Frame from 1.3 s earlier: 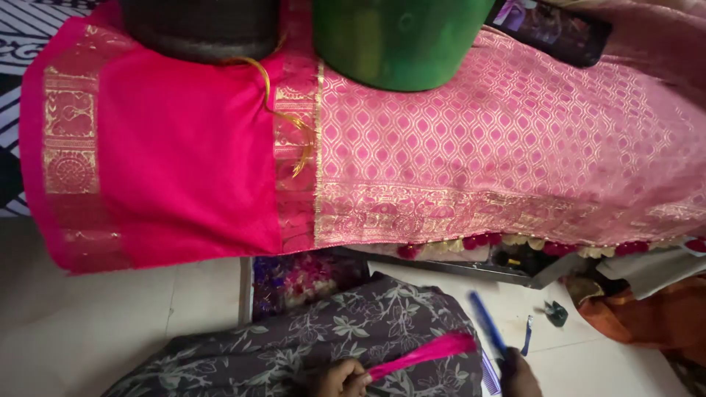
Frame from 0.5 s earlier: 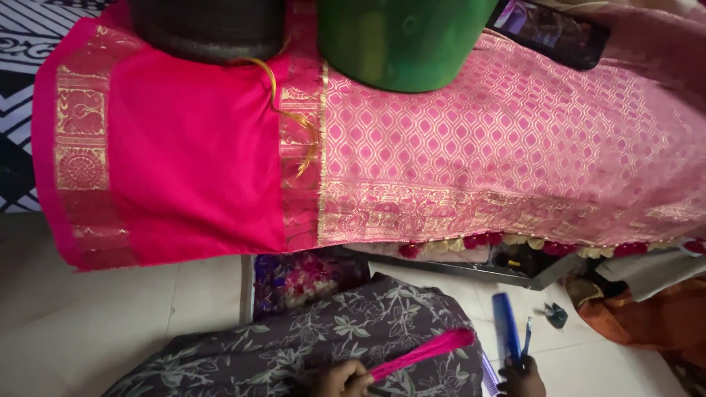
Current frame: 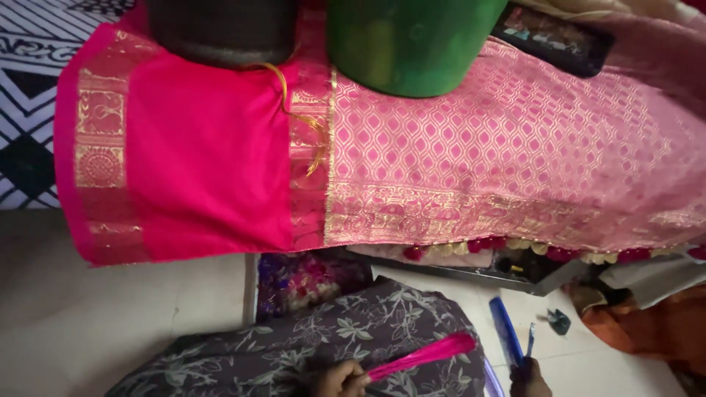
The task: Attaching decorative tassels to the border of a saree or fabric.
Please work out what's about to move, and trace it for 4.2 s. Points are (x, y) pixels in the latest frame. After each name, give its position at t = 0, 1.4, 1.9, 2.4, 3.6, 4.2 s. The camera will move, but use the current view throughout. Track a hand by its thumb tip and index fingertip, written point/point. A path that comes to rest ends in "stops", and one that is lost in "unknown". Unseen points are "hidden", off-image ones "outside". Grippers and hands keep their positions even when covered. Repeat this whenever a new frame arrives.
blue plastic comb: (510, 340) (483, 336) (408, 396) (359, 376) stops
bundle of magenta silk threads: (422, 355) (417, 354) (358, 355) (402, 294) (408, 281) (410, 279)
left hand: (366, 376)/(359, 384) (363, 376)/(357, 380) (344, 324)/(341, 320) (386, 327)/(382, 327) (397, 264)/(401, 259) (399, 267)/(403, 260)
right hand: (516, 371)/(518, 360) (500, 368)/(499, 349) (459, 374)/(452, 344) (454, 250)/(451, 250) (413, 278)/(405, 281) (413, 279)/(404, 280)

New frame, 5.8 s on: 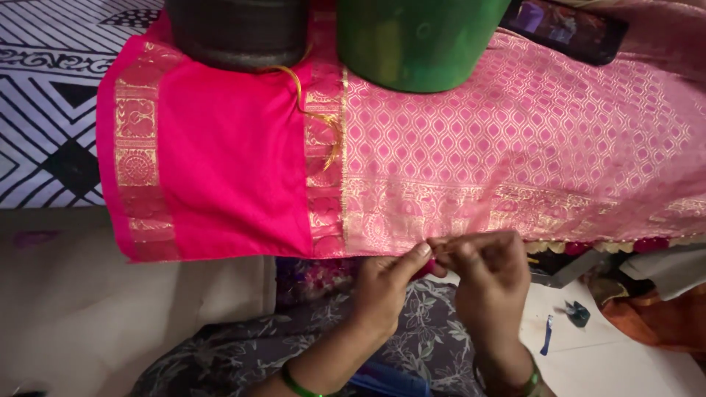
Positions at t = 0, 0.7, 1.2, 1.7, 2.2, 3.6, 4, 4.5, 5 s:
blue plastic comb: (382, 378) (382, 378) (382, 378) (382, 378) (382, 378) (355, 371) (389, 353) (480, 274) (454, 274)
bundle of magenta silk threads: (431, 265) (497, 191) (540, 189) (428, 301) (407, 251) (399, 254) (400, 268) (374, 278) (395, 282)
left hand: (421, 249)/(436, 254) (418, 234)/(431, 242) (417, 239)/(427, 238) (420, 241)/(425, 231) (402, 244)/(407, 251) (410, 227)/(412, 218) (412, 227)/(412, 230) (408, 235)/(408, 246) (407, 237)/(410, 250)
right hand: (466, 244)/(470, 245) (629, 116)/(623, 123) unknown

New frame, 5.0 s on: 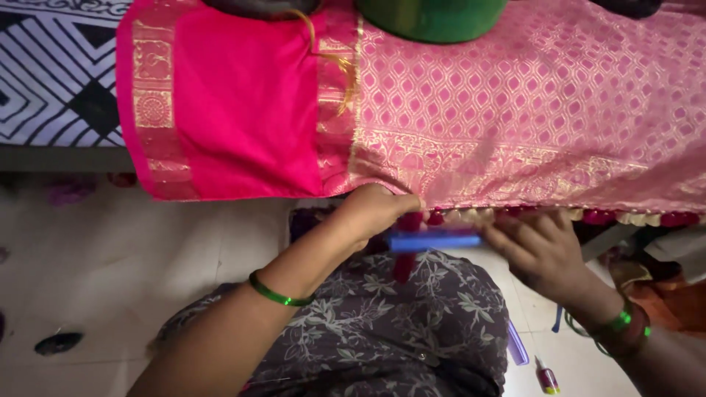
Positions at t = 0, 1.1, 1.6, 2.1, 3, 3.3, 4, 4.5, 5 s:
blue plastic comb: (466, 239) (408, 303) (408, 303) (408, 303) (408, 303) (408, 303) (408, 303) (414, 315) (544, 244)
bundle of magenta silk threads: (406, 247) (411, 255) (421, 237) (430, 244) (425, 230) (417, 236) (410, 236) (409, 241) (404, 240)
left hand: (420, 203)/(423, 217) (427, 217)/(427, 207) (421, 242)/(414, 240) (431, 210)/(437, 209) (421, 223)/(429, 234) (420, 213)/(421, 204) (424, 207)/(428, 205) (428, 208)/(431, 209) (428, 209)/(430, 187)
right hand: (505, 239)/(483, 224) (451, 239)/(451, 225) (431, 207)/(423, 203) (438, 248)/(422, 242) (441, 221)/(421, 221) (427, 223)/(418, 220) (412, 349)/(402, 334) (419, 322)/(403, 305) (496, 230)/(509, 228)

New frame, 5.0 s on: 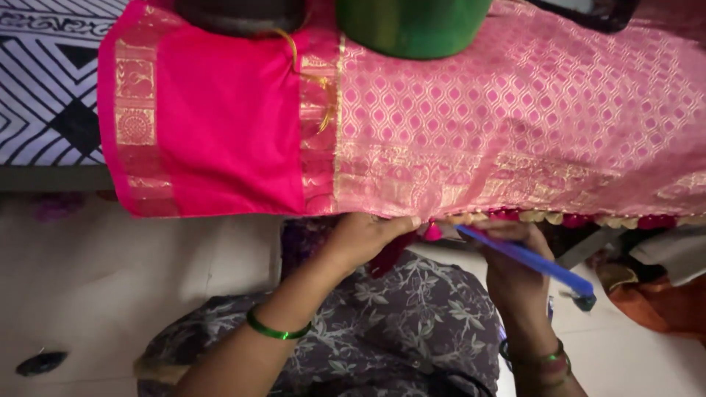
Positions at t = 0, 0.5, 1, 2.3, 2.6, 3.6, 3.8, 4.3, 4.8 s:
blue plastic comb: (524, 258) (486, 257) (486, 230) (474, 262) (474, 237) (381, 305) stops
bundle of magenta silk threads: (392, 253) (398, 247) (382, 249) (401, 245) (391, 262) (395, 277) (400, 260) (404, 265) (406, 252)
left hand: (414, 221)/(416, 200) (407, 216)/(411, 205) (405, 211)/(409, 221) (408, 218)/(411, 228) (404, 218)/(409, 229) (409, 259)/(409, 255) (411, 231)/(411, 228) (411, 255)/(407, 251) (414, 229)/(417, 238)
right hand: (481, 241)/(493, 240) (482, 247)/(483, 248) (462, 243)/(444, 220) (445, 287)/(429, 275) (444, 253)/(428, 233) (423, 223)/(412, 225) (413, 240)/(411, 237) (421, 223)/(413, 217) (414, 247)/(400, 250)

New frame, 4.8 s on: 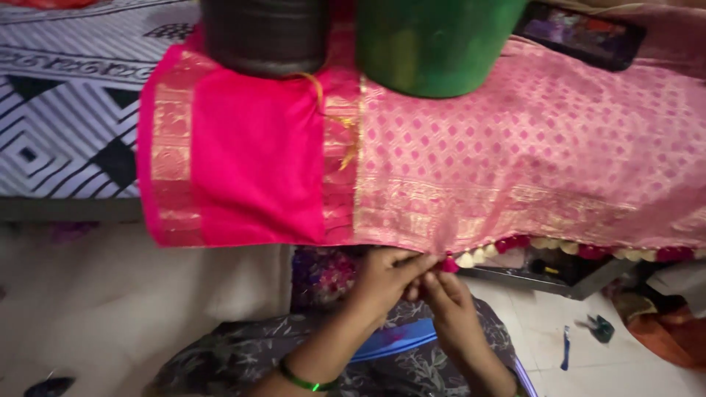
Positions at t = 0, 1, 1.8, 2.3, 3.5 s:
bundle of magenta silk threads: (422, 282) hidden (433, 271) (425, 264) (425, 257)
single strand of gold thread: hidden (384, 169) (421, 278) (419, 271) (409, 267)
left hand: (431, 259)/(434, 268) (443, 256)/(442, 252) (437, 256)/(444, 259) (420, 247)/(427, 250) (422, 240)/(432, 245)
right hand: (430, 277)/(416, 279) (392, 157)/(394, 149) (458, 314)/(455, 311) (625, 281)/(621, 273) (458, 311)/(455, 301)

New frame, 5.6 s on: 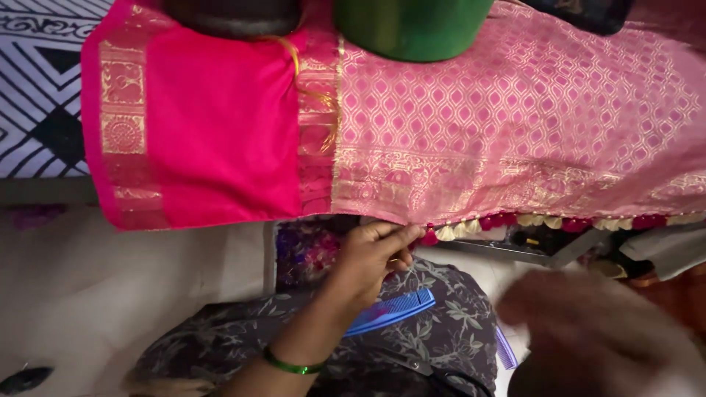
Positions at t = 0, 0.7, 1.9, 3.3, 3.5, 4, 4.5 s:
bundle of magenta silk threads: (411, 247) (391, 274) (381, 252) hidden (386, 274) hidden hidden
left hand: (411, 231)/(418, 237) (416, 238)/(416, 245) (397, 235)/(392, 227) (401, 241)/(395, 232) (402, 243)/(403, 240) (401, 246)/(396, 238) (396, 239)/(395, 233)
right hand: (494, 365)/(476, 334) (434, 286)/(426, 270) (393, 227)/(369, 205) (402, 234)/(389, 216) (414, 253)/(408, 235) (424, 264)/(404, 245) (410, 231)/(400, 213)

